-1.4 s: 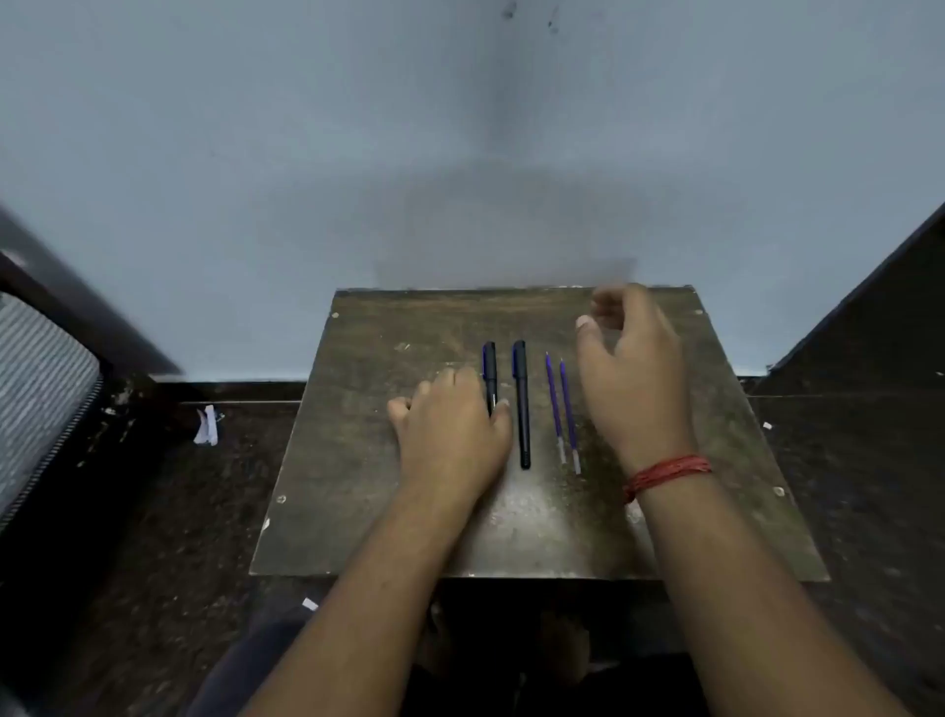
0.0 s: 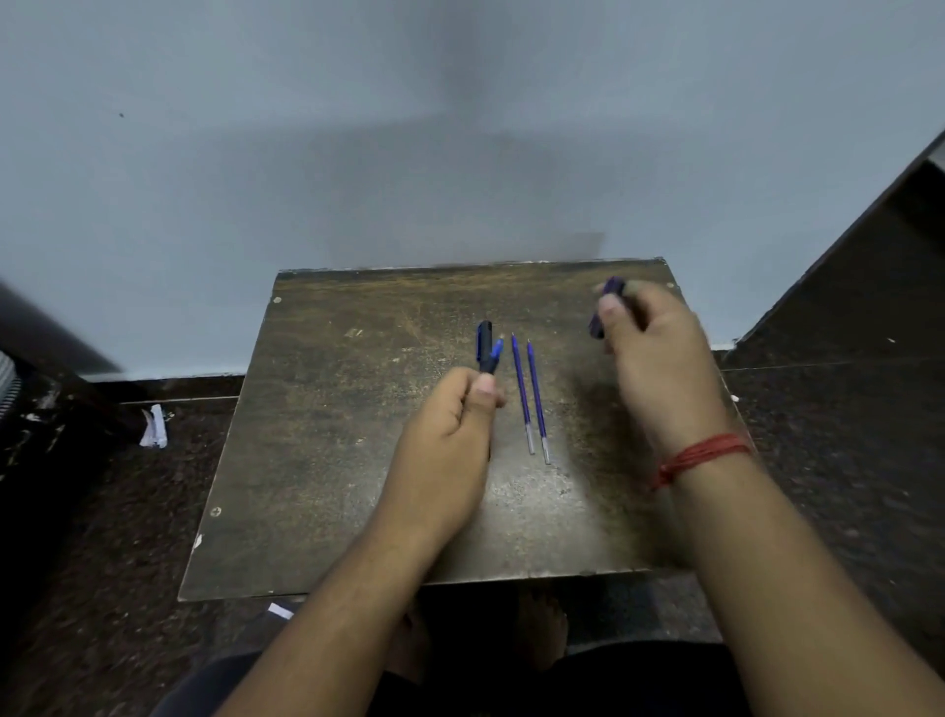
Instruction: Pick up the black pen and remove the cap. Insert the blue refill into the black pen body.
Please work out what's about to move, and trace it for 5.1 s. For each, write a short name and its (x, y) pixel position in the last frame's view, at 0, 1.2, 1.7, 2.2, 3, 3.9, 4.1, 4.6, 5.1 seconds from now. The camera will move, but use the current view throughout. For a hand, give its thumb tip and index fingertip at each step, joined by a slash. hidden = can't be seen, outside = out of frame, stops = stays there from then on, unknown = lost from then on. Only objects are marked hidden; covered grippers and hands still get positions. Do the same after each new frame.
black pen cap with blue clip: (607, 306) hidden hidden hidden hidden hidden hidden hidden (579, 371)
black pen grip with blue tip: (495, 353) (512, 338) (510, 335) (512, 335) (502, 332) (509, 334) (506, 338) (512, 331) (590, 280)
left hand: (490, 374)/(508, 409) (486, 372)/(508, 373) (484, 363)/(515, 392) (488, 364)/(515, 399) (483, 358)/(514, 397) (488, 362)/(514, 399) (487, 365)/(512, 398) (484, 363)/(514, 398) (493, 365)/(523, 365)
right hand: (606, 297)/(594, 294) (493, 340)/(500, 365) (490, 332)/(493, 325) (500, 333)/(504, 334) (499, 336)/(502, 333) (499, 337)/(506, 333) (513, 343)/(497, 317) (520, 336)/(506, 312) (588, 278)/(595, 268)

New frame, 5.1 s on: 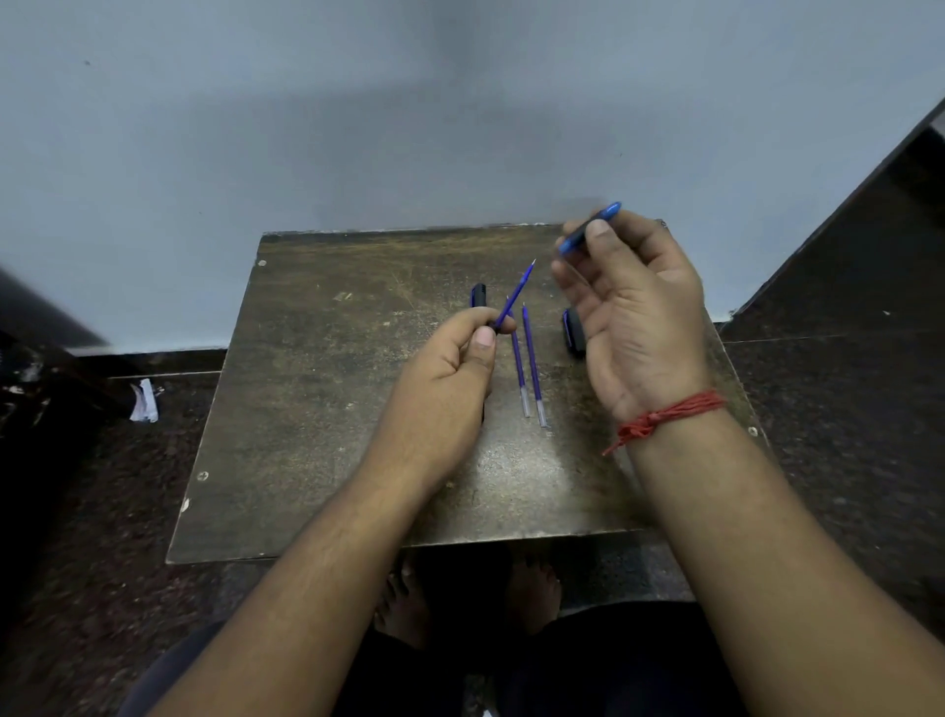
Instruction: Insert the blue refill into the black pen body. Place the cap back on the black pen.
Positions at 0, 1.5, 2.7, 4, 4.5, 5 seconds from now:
black pen body: (493, 327) (474, 317) (497, 334) (485, 326) (471, 320) (457, 314)
black pen grip with blue tip: (589, 228) (562, 392) stops
blue pen refill: (515, 294) (510, 279) (656, 288) (636, 354) (627, 348) (615, 340)
blue pen refill: (534, 367) (534, 367) (534, 367) (534, 367) (526, 323) (531, 337)
left hand: (487, 323)/(519, 324) (468, 316)/(500, 325) (490, 336)/(515, 360) (478, 327)/(500, 353) (468, 317)/(493, 342) (466, 315)/(492, 341)
right hand: (586, 232)/(594, 221) (547, 286)/(551, 306) (646, 251)/(642, 259) (618, 288)/(624, 295) (530, 324)/(542, 319) (528, 304)/(545, 333)

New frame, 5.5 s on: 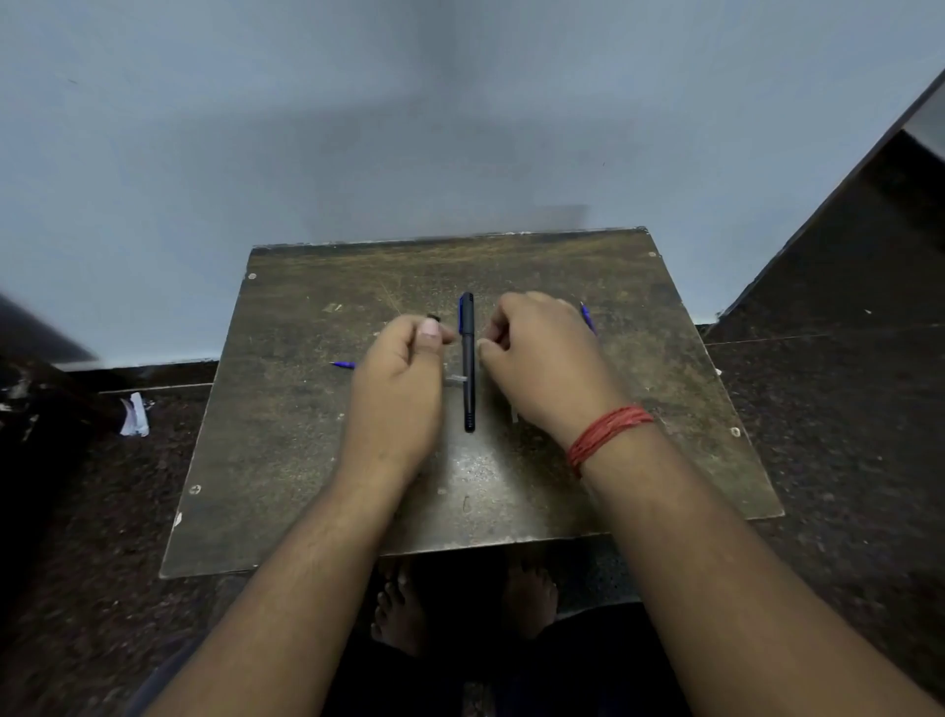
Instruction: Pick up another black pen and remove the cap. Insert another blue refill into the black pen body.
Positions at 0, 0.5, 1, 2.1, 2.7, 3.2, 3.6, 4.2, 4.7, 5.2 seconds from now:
black pen body: (433, 318) (328, 311) (354, 306) (459, 341) (455, 337) (448, 330) (458, 339) (474, 347) (470, 345) (462, 342)
black pen grip with blue tip: (546, 399) (546, 399) (546, 399) (546, 399) (546, 399) (527, 360) (532, 280) (556, 262) (531, 274) (494, 295)
blue pen refill: (399, 373) (392, 370) (425, 304) (520, 265) (486, 291) (474, 283) (485, 295) (509, 307) (499, 312) hidden
left hand: (427, 320)/(455, 341) (326, 314)/(363, 328) (348, 307)/(382, 322) (467, 340)/(489, 336) (460, 335)/(484, 335) (449, 331)/(473, 331) (459, 339)/(483, 340) (477, 348)/(500, 353) (473, 344)/(498, 346) (467, 339)/(490, 341)
right hand: (486, 335)/(491, 341) (430, 362)/(432, 364) (453, 319)/(460, 323) (486, 303)/(503, 277) (528, 265)/(532, 292) (531, 350)/(550, 361) (546, 266)/(543, 270) (568, 250)/(565, 254) (544, 263)/(538, 266) (512, 283)/(503, 283)

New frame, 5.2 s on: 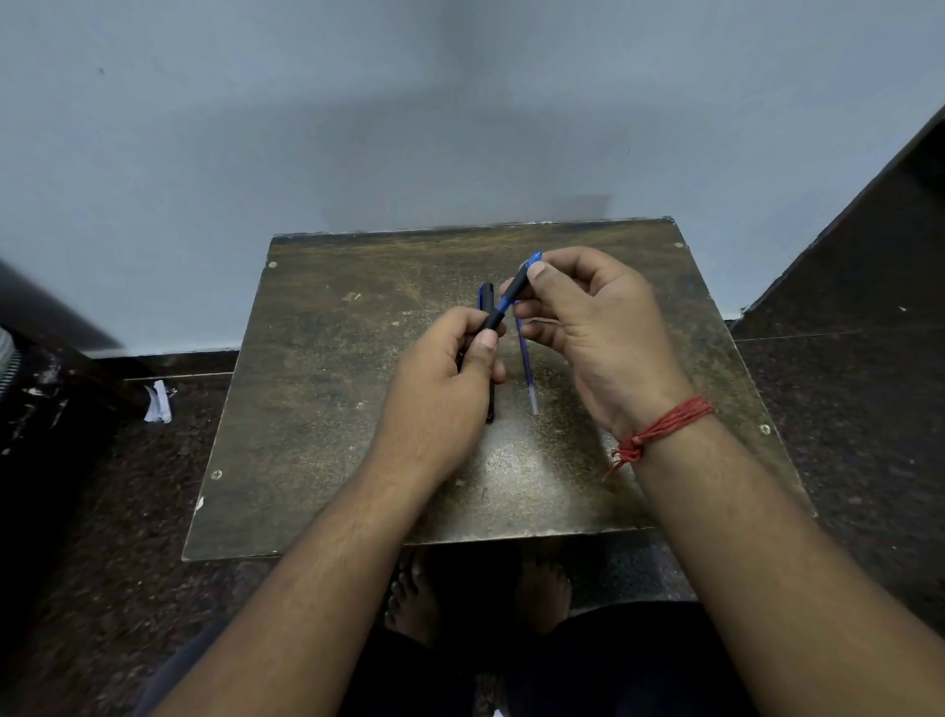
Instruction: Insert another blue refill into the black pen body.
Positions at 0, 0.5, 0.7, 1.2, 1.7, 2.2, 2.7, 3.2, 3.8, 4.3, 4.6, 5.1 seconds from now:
black pen body: (483, 331) (484, 331) (485, 331) (489, 330) (491, 331) (493, 330) (490, 330) (491, 329) (492, 329) (496, 323) stops
right hand: (534, 272)/(525, 272) (524, 275)/(523, 272) (524, 278)/(515, 271) (526, 274)/(524, 266) (529, 266)/(524, 270) (526, 267)/(527, 268) (525, 273)/(525, 268) (524, 277)/(519, 267) (521, 280)/(513, 273) stops

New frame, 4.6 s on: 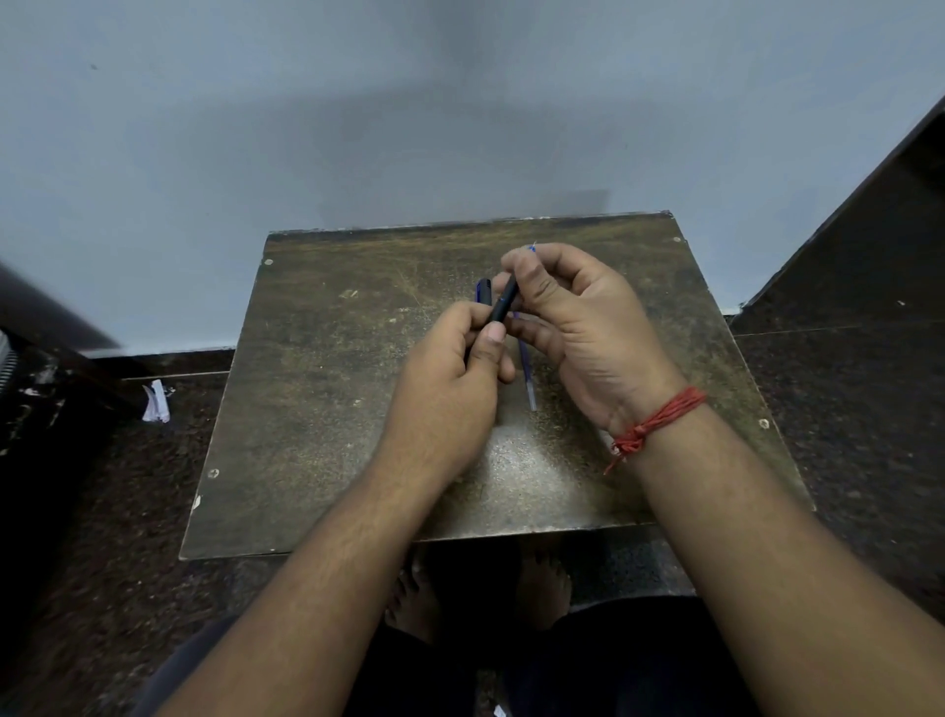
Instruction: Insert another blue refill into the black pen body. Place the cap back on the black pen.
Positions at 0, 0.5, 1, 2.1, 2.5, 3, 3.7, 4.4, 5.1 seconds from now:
black pen body: (493, 319) (498, 315) (493, 319) (464, 306) (491, 319) (504, 322) (477, 322) (531, 310) (594, 359)
black pen cap with blue clip: hidden hidden hidden (555, 316) (572, 245) (543, 261) (503, 271) (555, 222) (572, 305)
black pen grip with blue tip: (512, 285) (515, 284) (514, 287) (481, 270) (511, 287) hidden hidden hidden hidden
left hand: (495, 321)/(518, 330) (493, 318)/(514, 339) (489, 324)/(509, 336) (461, 308)/(482, 326) (485, 324)/(503, 340) (498, 332)/(514, 347) (469, 334)/(485, 346) (497, 317)/(502, 323) (435, 308)/(444, 312)
right hand: (521, 265)/(511, 265) (521, 267)/(507, 266) (514, 269)/(507, 276) (558, 315)/(570, 298) (571, 242)/(566, 232) (537, 264)/(537, 237) (495, 277)/(504, 250) (535, 250)/(557, 249) (578, 316)/(596, 310)

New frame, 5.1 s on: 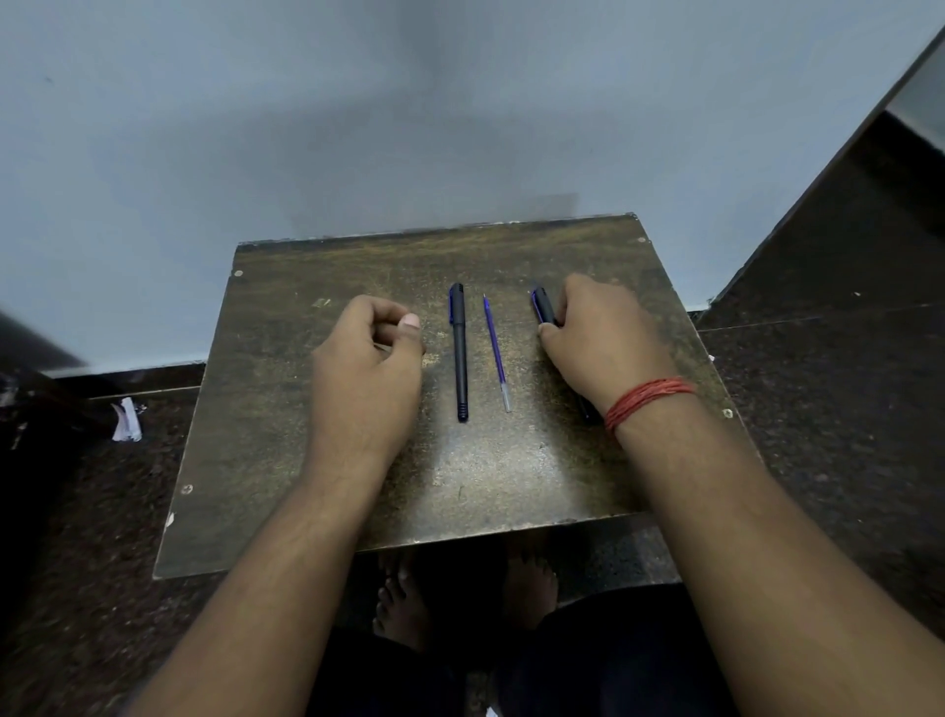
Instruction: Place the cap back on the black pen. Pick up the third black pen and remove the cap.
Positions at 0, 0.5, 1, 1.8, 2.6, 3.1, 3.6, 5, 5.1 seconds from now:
black pen body: (564, 358) (584, 410) (584, 410) (584, 410) (584, 410) hidden hidden hidden hidden
blue pen refill: (496, 353) (496, 353) (496, 353) (496, 353) (496, 353) (492, 356) (480, 372) stops
black pen body: (461, 361) (459, 346) (448, 338) (470, 325) (463, 328) (431, 304) (433, 304) (485, 322) (485, 321)
black pen cap with blue clip: (456, 305) (454, 305) (457, 293) (491, 286) (620, 238) (517, 331) (518, 329) (525, 364) (525, 364)
left hand: (407, 313)/(415, 318) (476, 346)/(455, 347) (447, 345)/(440, 347) (468, 329)/(474, 350) (455, 338)/(472, 367) (424, 315)/(449, 340) (424, 316)/(448, 340) (474, 318)/(491, 359) (472, 325)/(487, 360)
right hand: (549, 317)/(566, 311) (529, 274)/(548, 281) (520, 277)/(533, 279) (484, 288)/(477, 294) (616, 231)/(602, 240) (504, 332)/(533, 314) (508, 325)/(535, 318) (474, 284)/(486, 302) (474, 280)/(485, 296)

